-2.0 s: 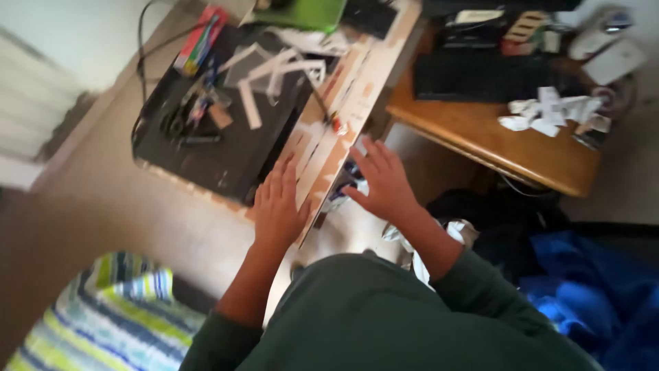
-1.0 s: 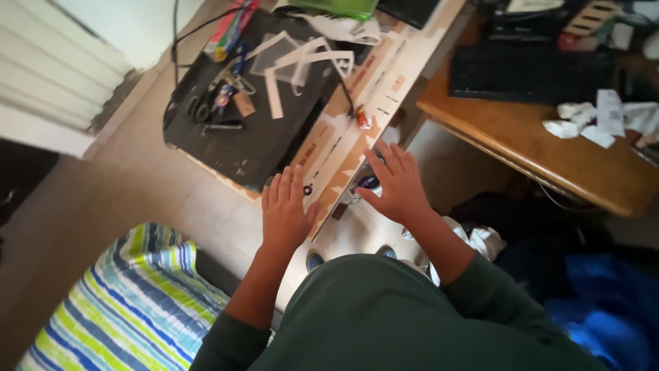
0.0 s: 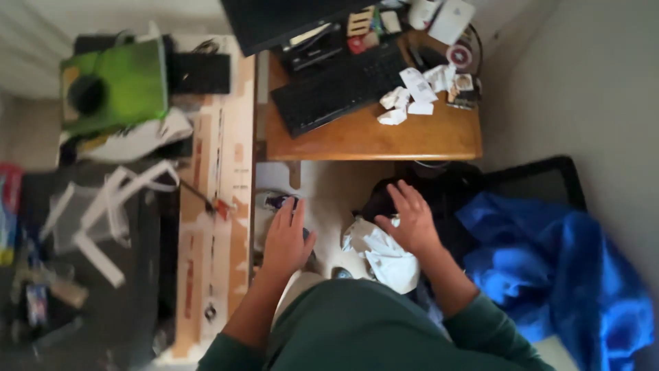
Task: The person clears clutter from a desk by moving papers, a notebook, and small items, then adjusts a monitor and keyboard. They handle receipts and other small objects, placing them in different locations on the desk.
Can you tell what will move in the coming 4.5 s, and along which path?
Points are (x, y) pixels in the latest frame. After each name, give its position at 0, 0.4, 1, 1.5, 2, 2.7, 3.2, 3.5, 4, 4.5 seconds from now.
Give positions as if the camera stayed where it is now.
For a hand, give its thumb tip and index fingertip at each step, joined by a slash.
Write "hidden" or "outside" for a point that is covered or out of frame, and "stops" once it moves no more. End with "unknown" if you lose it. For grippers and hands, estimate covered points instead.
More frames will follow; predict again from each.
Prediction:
crumpled white tissue: (393, 106) (393, 106) (393, 106) (373, 123) (363, 121) (345, 117) (365, 117) (352, 121) (331, 141) hidden
crumpled white tissue: (441, 77) (441, 77) (441, 77) (441, 77) (441, 77) (423, 70) (367, 83) (357, 92) (332, 112) (300, 136)
receipt with QR code: (417, 85) (417, 85) (417, 85) (417, 85) (417, 85) (417, 85) (417, 85) (407, 81) (413, 95) (373, 120)
left hand: (314, 232)/(302, 200) (293, 182)/(284, 146) (309, 147)/(305, 116) (343, 119)/(340, 94) (393, 73)/(388, 71) (365, 76)/(356, 92) (386, 76)/(374, 85) (370, 89)/(368, 95) (352, 105)/(342, 118) (315, 129)/(313, 142)
right hand: (375, 217)/(389, 185) (391, 181)/(409, 151) (380, 148)/(396, 113) (376, 131)/(370, 104) (379, 104)/(375, 85) (433, 72)/(437, 71) (382, 87)/(381, 85) (411, 87)/(431, 92) (404, 106)/(414, 108) (388, 128)/(393, 122)

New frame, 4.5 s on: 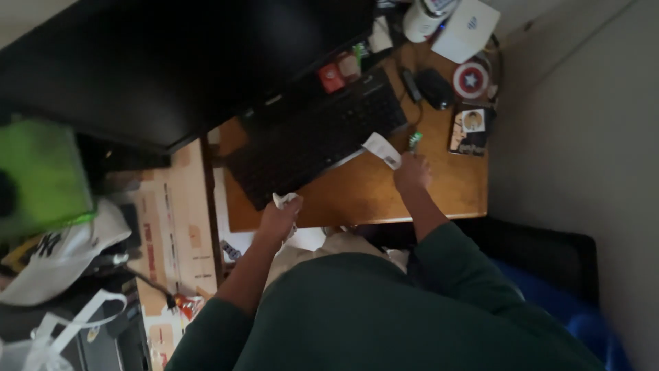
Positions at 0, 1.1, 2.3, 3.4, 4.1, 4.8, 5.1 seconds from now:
crumpled white tissue: (284, 200) (158, 307) outside hidden outside stops
receipt with QR code: (382, 150) (299, 175) outside hidden outside stops
green candy wrapper: (415, 141) (415, 141) (415, 141) (375, 205) (234, 243) outside outside
left hand: (302, 200)/(300, 211) (152, 315)/(161, 320) outside (227, 287)/(226, 267) (196, 266)/(205, 247) outside outside
right hand: (398, 169)/(406, 159) (308, 192)/(311, 178) outside (346, 230)/(376, 215) (186, 290)/(178, 254) outside outside

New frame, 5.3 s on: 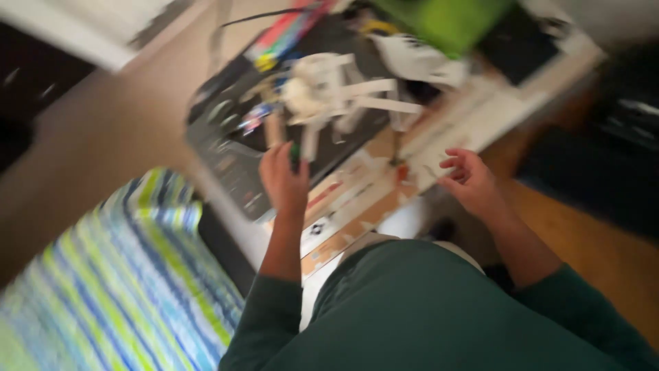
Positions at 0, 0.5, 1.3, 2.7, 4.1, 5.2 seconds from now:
green candy wrapper: (295, 155) (337, 159) (337, 159) (337, 159) (337, 159) hidden
small Harry Potter spiral notebook: outside outside outside (547, 203) (491, 147) (491, 147)
black keyboard with silver edge: (595, 180) (595, 180) (595, 180) (595, 180) (595, 180) (600, 217)
small orange wrapper: (402, 173) hidden hidden hidden (394, 164) (380, 179)
left hand: (303, 159)/(290, 144) (540, 186)/(552, 169) outside (564, 196)/(564, 179) (416, 175)/(428, 167) (563, 173)/(549, 146)
right hand: (440, 180)/(450, 151) (592, 232)/(612, 224) outside (583, 215)/(597, 200) (621, 287)/(629, 282) outside

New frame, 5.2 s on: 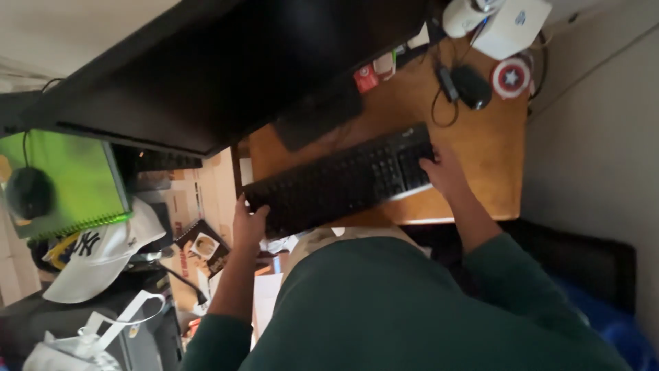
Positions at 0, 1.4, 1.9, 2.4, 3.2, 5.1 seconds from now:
black wired headset: hidden outside (101, 95) (14, 184) (332, 280) (53, 275)
left hand: (266, 208)/(244, 195) outside unknown
right hand: (419, 159)/(425, 148) outside unknown

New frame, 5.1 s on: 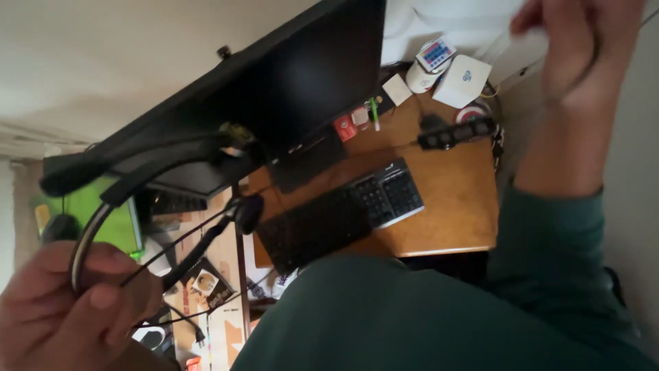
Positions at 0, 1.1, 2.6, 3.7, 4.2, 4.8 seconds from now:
black wired headset: (144, 196) (262, 284) (296, 223) outside (198, 17) (187, 9)
left hand: (105, 295)/(124, 263) (265, 286)/(269, 277) (269, 256)/(265, 223) outside (182, 53)/(188, 67) (189, 41)/(194, 43)
right hand: outside (345, 240)/(358, 245) (340, 198)/(335, 211) unknown

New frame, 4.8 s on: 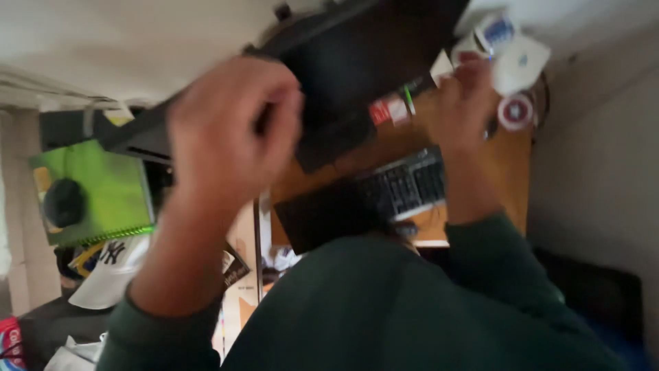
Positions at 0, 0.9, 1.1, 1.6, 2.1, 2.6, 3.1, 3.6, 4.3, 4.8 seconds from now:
left hand: (284, 77)/(287, 76) (328, 276)/(326, 259) (345, 322)/(347, 295) (410, 326)/(374, 317) (423, 244)/(424, 243) (351, 195)/(329, 214) (386, 240)/(373, 241) (357, 220)/(349, 237) (398, 244)/(374, 254) (434, 163)/(419, 152)
right hand: (462, 74)/(463, 73) (345, 279)/(342, 269) (414, 336)/(408, 322) (517, 370)/(502, 370) (386, 247)/(399, 241) (442, 222)/(444, 223) (364, 269)/(378, 243) (503, 216)/(505, 221) (413, 210)/(418, 201) (392, 172)/(393, 168)

